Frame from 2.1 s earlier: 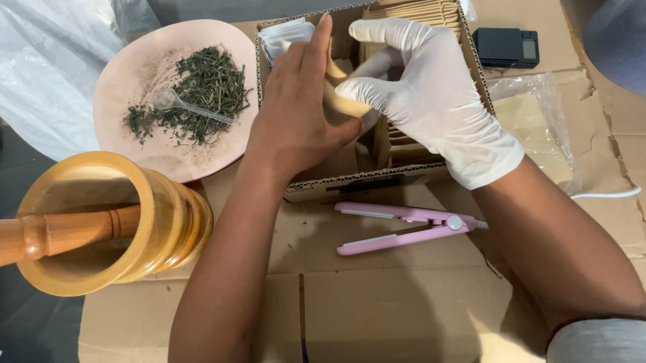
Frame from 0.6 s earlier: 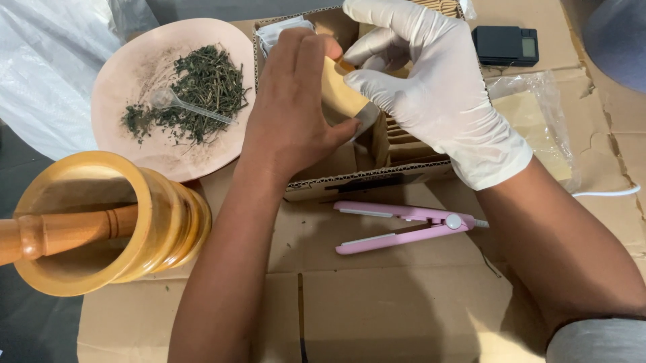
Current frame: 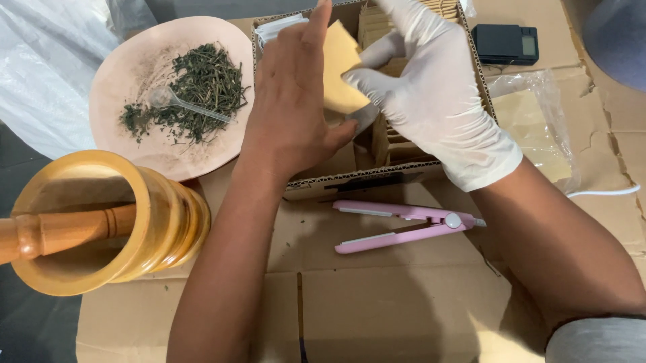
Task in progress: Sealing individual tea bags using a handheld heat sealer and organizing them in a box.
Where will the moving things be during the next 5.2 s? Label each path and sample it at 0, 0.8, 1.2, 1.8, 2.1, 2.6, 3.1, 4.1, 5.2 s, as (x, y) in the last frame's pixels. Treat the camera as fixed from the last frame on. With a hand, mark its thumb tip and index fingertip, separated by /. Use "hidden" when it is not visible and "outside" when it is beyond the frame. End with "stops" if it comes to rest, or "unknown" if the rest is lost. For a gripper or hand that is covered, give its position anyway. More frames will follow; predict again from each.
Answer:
kraft paper pouch: (339, 71) (333, 74) (333, 68) (340, 69) (341, 68) (347, 66) (352, 63) (340, 68) (343, 71)
left hand: (357, 119)/(326, 10) (354, 120)/(313, 10) (351, 118)/(313, 15) (355, 120)/(322, 17) (351, 123)/(320, 14) (353, 124)/(325, 22) (348, 127)/(326, 20) (361, 121)/(330, 17) (364, 129)/(334, 14)
right hand: (359, 77)/outside (354, 90)/outside (347, 91)/outside (354, 87)/outside (351, 85)/outside (362, 77)/outside (360, 79)/(341, 3) (353, 82)/outside (360, 88)/outside

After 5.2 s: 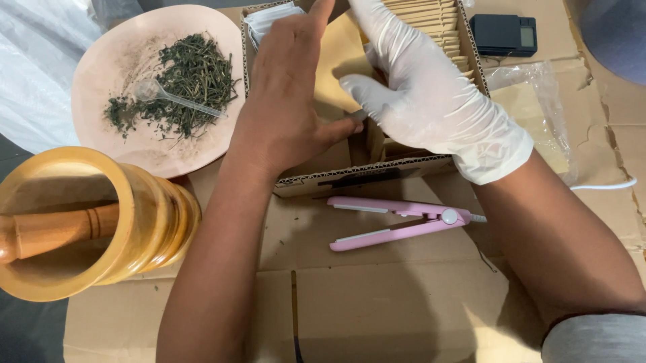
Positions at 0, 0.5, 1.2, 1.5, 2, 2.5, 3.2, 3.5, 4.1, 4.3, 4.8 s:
kraft paper pouch: (338, 63) (331, 62) (325, 62) (325, 63) (336, 52) (339, 52) (347, 57) (347, 58) (351, 58) (352, 56) (353, 52)
left hand: (361, 124)/(329, 0) (350, 115)/(333, 11) (355, 107)/(322, 15) (350, 105)/(331, 21) (356, 108)/outside (346, 114)/(307, 5) (351, 115)/(325, 13) (346, 116)/(324, 12) (345, 117)/(317, 11) (346, 113)/(314, 9) (337, 101)/(309, 11)
right hand: (356, 80)/outside (340, 88)/outside (354, 70)/outside (342, 84)/outside (352, 61)/(352, 10) (358, 69)/outside (361, 76)/outside (363, 64)/outside (373, 60)/(334, 4) (378, 55)/(338, 20) (377, 51)/(343, 11)

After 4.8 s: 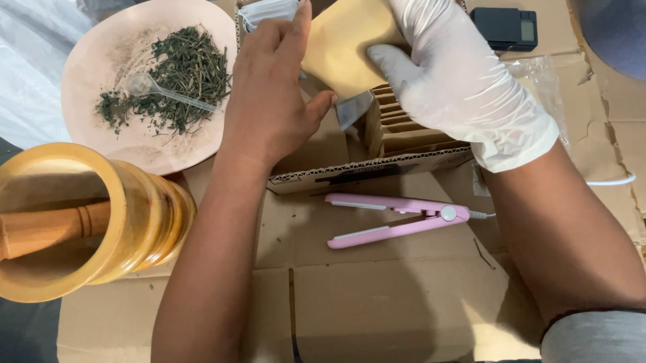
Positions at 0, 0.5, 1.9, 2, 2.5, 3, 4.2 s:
kraft paper pouch: (349, 46) (350, 46) (339, 47) (335, 47) (330, 54) (330, 60) (321, 61)
left hand: (333, 96)/(304, 4) (343, 108)/(307, 5) (354, 109)/outside (356, 106)/outside (350, 100)/outside (343, 99)/(339, 38) (330, 96)/(322, 27)
right hand: (375, 44)/(339, 3) (378, 47)/(332, 20) (369, 72)/(372, 62) (363, 74)/(362, 34) (367, 69)/outside (378, 71)/(331, 5) (367, 79)/(355, 47)

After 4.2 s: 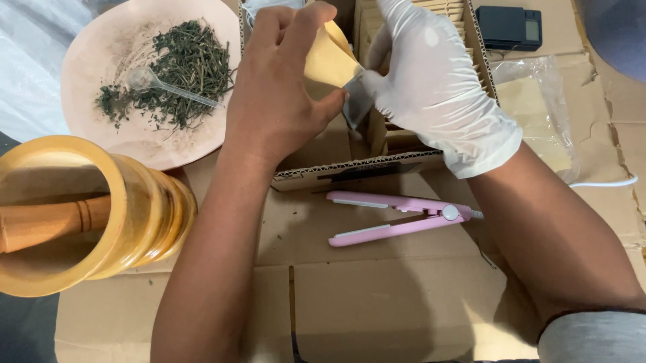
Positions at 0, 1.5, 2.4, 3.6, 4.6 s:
kraft paper pouch: (327, 56) (330, 63) (332, 62) (333, 65) (327, 72)
white tea bag: (358, 99) (378, 32) (367, 29) (372, 33) (356, 41)
left hand: (335, 93)/(329, 22) (349, 110)/(326, 10) (351, 110)/(325, 3) (350, 107)/(320, 1) (347, 107)/(323, 27)
right hand: (373, 76)/(361, 43) (391, 69)/(395, 63) (371, 52)/(396, 47) (373, 59)/(418, 51) (361, 72)/(366, 47)

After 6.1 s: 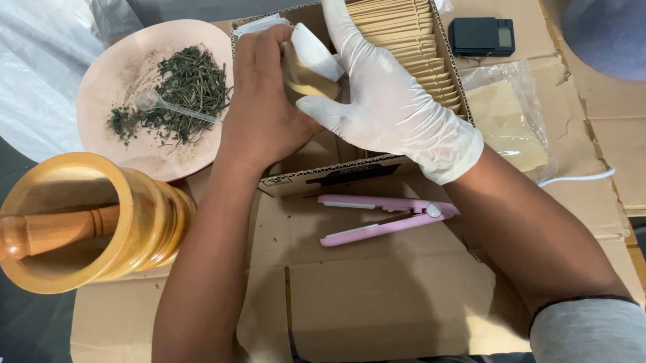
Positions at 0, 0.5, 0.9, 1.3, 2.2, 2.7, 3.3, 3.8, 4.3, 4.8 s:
white tea bag: (316, 52) (320, 59) (327, 58) (324, 64) (321, 72) (320, 72) hidden hidden hidden hidden
left hand: (328, 109)/(296, 35) (326, 113)/(296, 29) (324, 106)/(304, 38) (327, 106)/(308, 36) (327, 116)/(311, 38) (323, 116)/(308, 39) (326, 113)/(306, 30) (330, 110)/(309, 30) (330, 118)/(300, 33) (329, 122)/(307, 38)
right hand: (304, 94)/outside (307, 95)/outside (321, 87)/outside (320, 91)/outside (330, 108)/outside (324, 90)/outside (322, 83)/outside (326, 91)/(323, 5) (325, 85)/(313, 8) (320, 96)/(305, 49)

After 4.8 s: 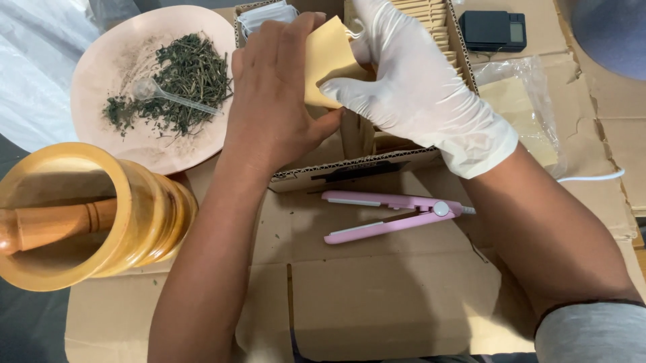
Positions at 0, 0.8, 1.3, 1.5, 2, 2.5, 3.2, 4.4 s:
kraft paper pouch: (329, 61) (334, 52) (333, 52) (331, 48) (333, 47) (324, 54) (314, 59) (316, 56)
left hand: (338, 115)/(319, 24) (337, 110)/(305, 10) (342, 108)/(306, 9) (343, 105)/(304, 7) (330, 105)/(297, 4) (343, 112)/(292, 2) (352, 102)/outside (351, 106)/outside
right hand: (333, 87)/(319, 36) (336, 75)/(323, 34) (338, 72)/(315, 24) (340, 66)/(337, 33) (347, 56)/(359, 23) (329, 78)/outside (334, 53)/(339, 42) (338, 55)/outside

